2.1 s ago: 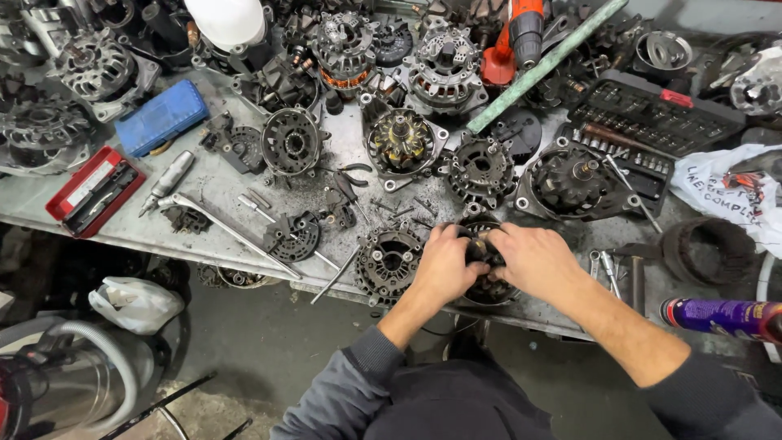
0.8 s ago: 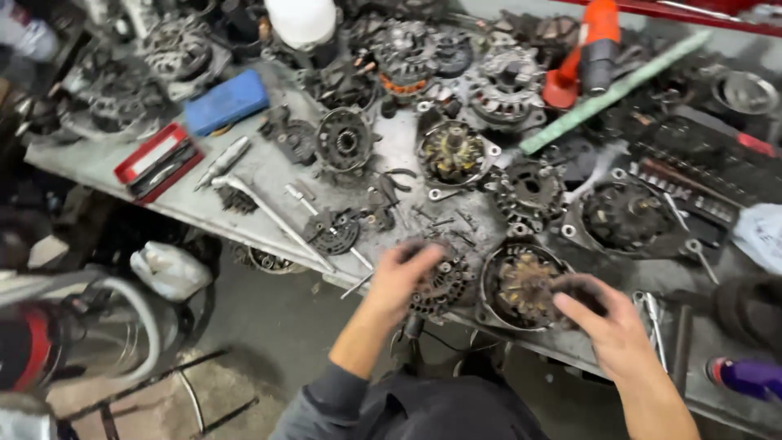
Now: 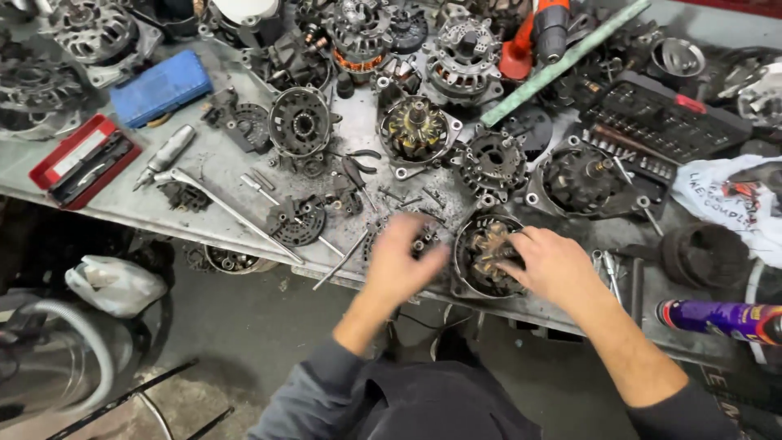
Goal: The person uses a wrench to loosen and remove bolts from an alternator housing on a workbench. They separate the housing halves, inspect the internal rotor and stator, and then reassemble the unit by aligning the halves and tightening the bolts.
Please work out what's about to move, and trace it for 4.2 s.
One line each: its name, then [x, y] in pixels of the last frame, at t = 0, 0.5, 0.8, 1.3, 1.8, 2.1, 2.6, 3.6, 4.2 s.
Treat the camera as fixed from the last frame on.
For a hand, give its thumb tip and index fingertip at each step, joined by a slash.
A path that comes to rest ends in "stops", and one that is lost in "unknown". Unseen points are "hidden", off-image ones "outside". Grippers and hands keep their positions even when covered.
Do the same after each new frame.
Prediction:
alternator front housing with rusty rotor: [491, 257] [493, 252] [494, 252] [494, 253] [493, 251] [502, 252] [507, 261] stops
screwdriver with brown wooden handle: hidden hidden hidden hidden hidden [573, 261] [580, 283] [566, 299] [555, 303]
left hand: [443, 245]/[425, 214] [497, 289]/[485, 219] [497, 291]/[484, 220] [498, 289]/[484, 220] [498, 290]/[485, 220] [503, 289]/[493, 223] [510, 272]/[508, 250] [500, 303]/[501, 235] [495, 298]/[502, 243]
right hand: [505, 266]/[512, 239] [506, 266]/[508, 237] [507, 267]/[509, 237] [496, 257]/[516, 236] [496, 250]/[522, 245] [578, 258]/[595, 260] [582, 306]/[600, 311] [588, 322]/[591, 294] [572, 328]/[585, 305]

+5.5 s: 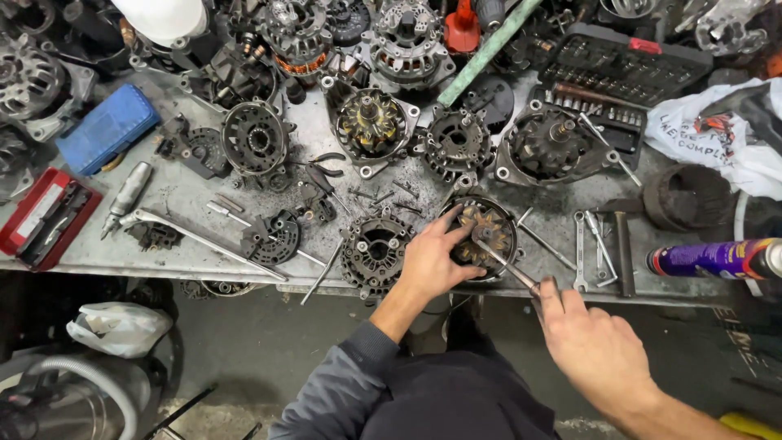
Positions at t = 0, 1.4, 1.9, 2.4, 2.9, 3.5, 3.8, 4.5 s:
alternator front housing with rusty rotor: [480, 238] [475, 237] [484, 240] [476, 239] [476, 239] [474, 248] [496, 266] [510, 278]
screwdriver with brown wooden handle: [523, 279] [535, 294] [580, 307] [565, 228] [568, 227] stops
left hand: [481, 275]/[472, 222] [487, 258]/[480, 217] [488, 252]/[480, 221] [440, 269]/[430, 241] [432, 248]/[422, 232] [495, 210]/[463, 189] [527, 241]/[505, 204] [540, 298]/[531, 248]
right hand: [553, 310]/[558, 273] [551, 327]/[562, 298] [582, 334]/[595, 314] [573, 245]/[580, 230] [496, 244]/[505, 207] [492, 280]/[488, 238] [508, 308]/[517, 256] [513, 301]/[535, 291]

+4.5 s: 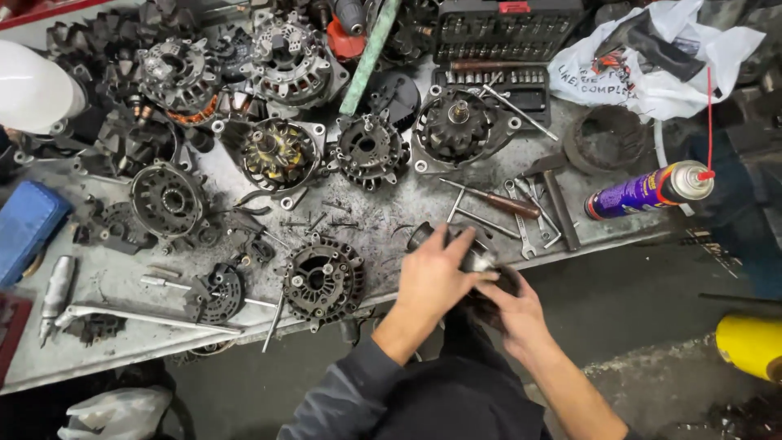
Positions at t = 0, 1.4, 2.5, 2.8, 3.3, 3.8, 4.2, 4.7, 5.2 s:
alternator front housing with rusty rotor: [464, 263] [468, 263] [462, 261] [461, 259] [459, 258] [434, 242] [423, 240] [430, 242] [430, 242]
left hand: [492, 277]/[471, 231] [493, 274]/[477, 231] [483, 269]/[469, 226] [484, 267]/[470, 225] [469, 257]/[450, 220] [412, 220]/[388, 200] [321, 284]/[281, 264] [353, 254]/[284, 248] [320, 266]/[284, 263]
right hand: [474, 285]/[494, 267] [491, 289]/[489, 300] [484, 308]/[492, 304] [486, 300]/[495, 297] [486, 277]/[487, 311] [442, 230]/[468, 246] [425, 230]/[453, 242] [478, 264]/[496, 267] [494, 285]/[509, 292]

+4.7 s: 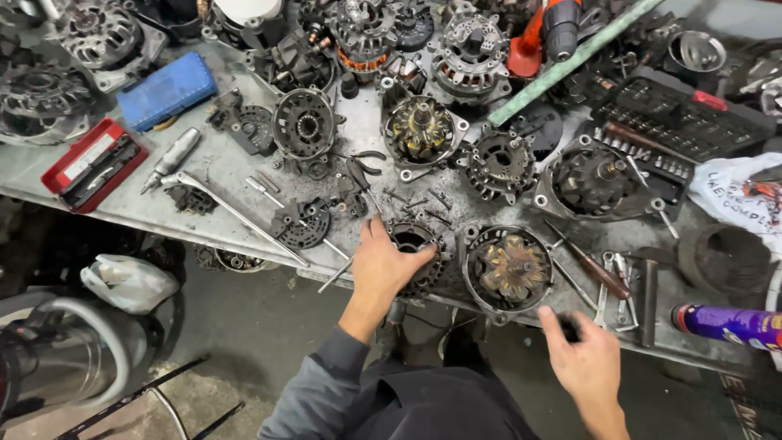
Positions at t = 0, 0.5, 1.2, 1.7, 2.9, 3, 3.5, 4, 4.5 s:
slotted alternator rear housing with stator: [409, 257] [399, 253] [377, 262] [346, 305] [284, 386] [278, 386] [292, 361] [379, 377] [382, 378]
left hand: [432, 249]/[372, 214] [401, 244]/[364, 226] [321, 266]/[361, 243] [289, 296]/[330, 259] [230, 399]/[267, 332] [227, 401]/[263, 333] [246, 380]/[273, 316] [319, 398]/[357, 305] [306, 391]/[353, 292]
right hand: [545, 313]/[558, 325] [542, 341]/[552, 354] [509, 349]/[514, 347] [429, 327]/[426, 331] [422, 249]/[426, 259] [411, 235]/[418, 242] [379, 307]/[370, 298] outside/[421, 311] outside/[430, 309]

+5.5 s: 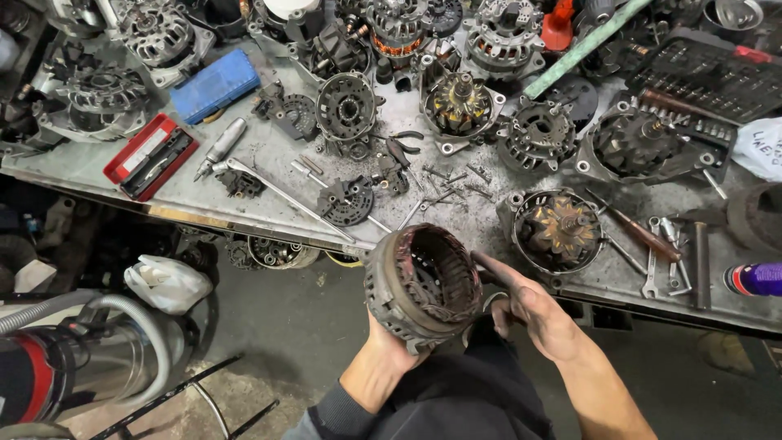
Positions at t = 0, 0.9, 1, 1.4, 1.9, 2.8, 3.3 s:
alternator front housing with rusty rotor: [557, 231] [557, 231] [557, 231] [557, 231] [557, 231] [558, 257] [589, 264]
slotted alternator rear housing with stator: [424, 285] [407, 282] [412, 284] [421, 292] [418, 286] [453, 254] [471, 253]
left hand: [321, 347]/[367, 313] [343, 296]/[399, 280] [355, 287]/[411, 273] [368, 288]/[424, 276] [368, 283]/[409, 267] [454, 247]/[423, 227] [484, 248]/[440, 221]
right hand: [524, 294]/[478, 259] [463, 320]/[451, 274] [457, 304]/[452, 279] [460, 289]/[456, 292] [476, 294]/[466, 273] [562, 297]/[554, 277] [591, 305]/[594, 282]

